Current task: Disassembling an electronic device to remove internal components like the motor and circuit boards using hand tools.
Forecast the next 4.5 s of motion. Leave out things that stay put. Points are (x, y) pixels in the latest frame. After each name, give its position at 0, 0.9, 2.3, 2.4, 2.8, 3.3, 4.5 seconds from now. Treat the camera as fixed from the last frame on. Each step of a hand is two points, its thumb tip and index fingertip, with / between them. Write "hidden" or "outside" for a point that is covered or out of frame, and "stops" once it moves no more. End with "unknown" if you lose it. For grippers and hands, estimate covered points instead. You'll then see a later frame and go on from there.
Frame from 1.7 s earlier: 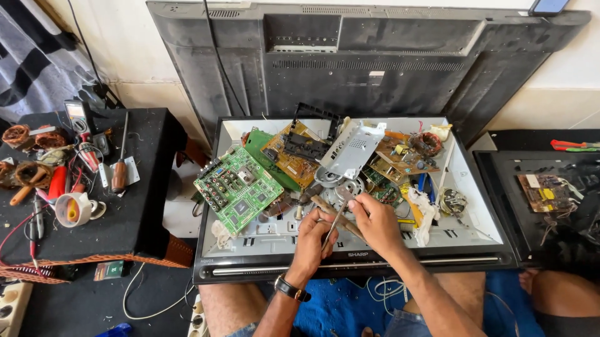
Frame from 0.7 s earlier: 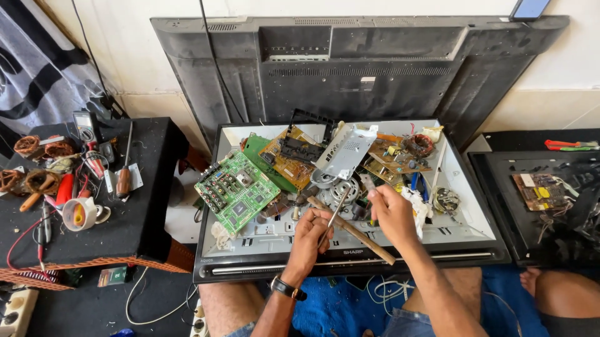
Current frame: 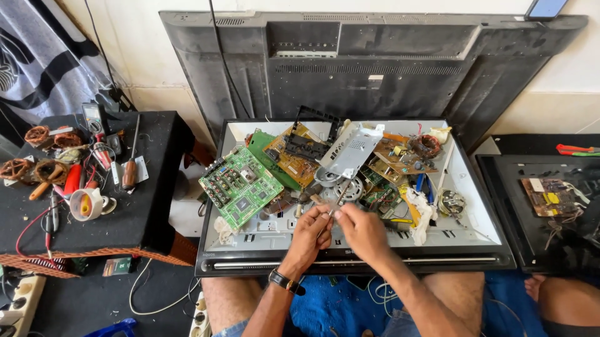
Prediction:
thin metal shaft: (337, 204) (333, 203) (326, 213) (326, 207) (328, 212) (328, 217) (335, 212)
small metal scraper blade: (333, 213) hidden (334, 198) hidden hidden hidden hidden
left hand: (325, 214)/(333, 205) (328, 215)/(331, 209) (320, 230)/(323, 221) (320, 230)/(323, 223) (324, 231)/(327, 224) (324, 233)/(326, 223) (332, 224)/(331, 219)

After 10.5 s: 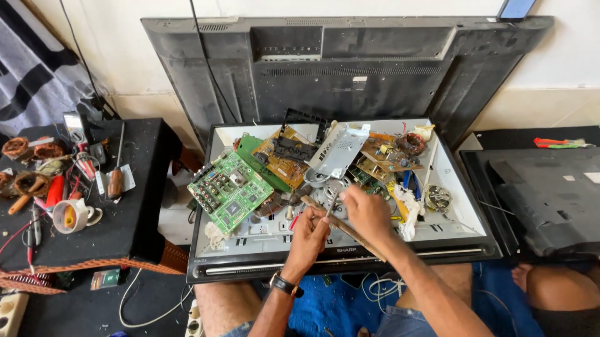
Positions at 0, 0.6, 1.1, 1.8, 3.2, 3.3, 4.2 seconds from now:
small metal scraper blade: (338, 189) (340, 190) (332, 194) (336, 196) (338, 192) (328, 212) (332, 214)
right hand: (341, 202)/(342, 204) (343, 203)/(342, 205) (340, 203)/(340, 207) (342, 204)/(343, 206) (340, 202)/(343, 206) (335, 210)/(339, 215) (338, 212)/(343, 217)

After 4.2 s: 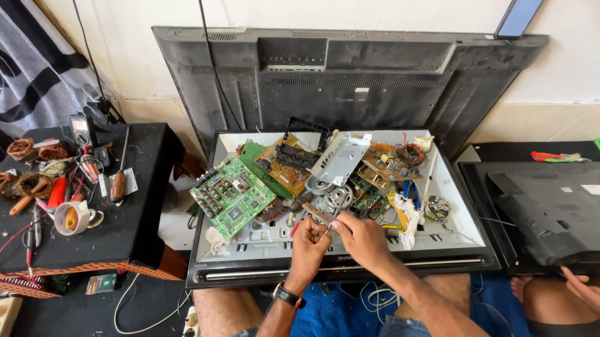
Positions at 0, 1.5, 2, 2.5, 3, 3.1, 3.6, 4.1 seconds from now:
thin metal shaft: (332, 221) (334, 209) (330, 204) (331, 209) (335, 203) stops
small metal scraper blade: (331, 221) (357, 187) (332, 213) (331, 214) (330, 215) stops
left hand: (330, 234)/(324, 232) (325, 227)/(324, 223) (324, 219)/(326, 208) (327, 222)/(331, 216) stops
right hand: (337, 219)/(342, 224) (362, 196)/(362, 203) (341, 217)/(341, 223) (335, 208)/(338, 214) (337, 208)/(338, 214) (337, 206)/(340, 214) (332, 209)/(336, 216) (331, 207)/(336, 217)

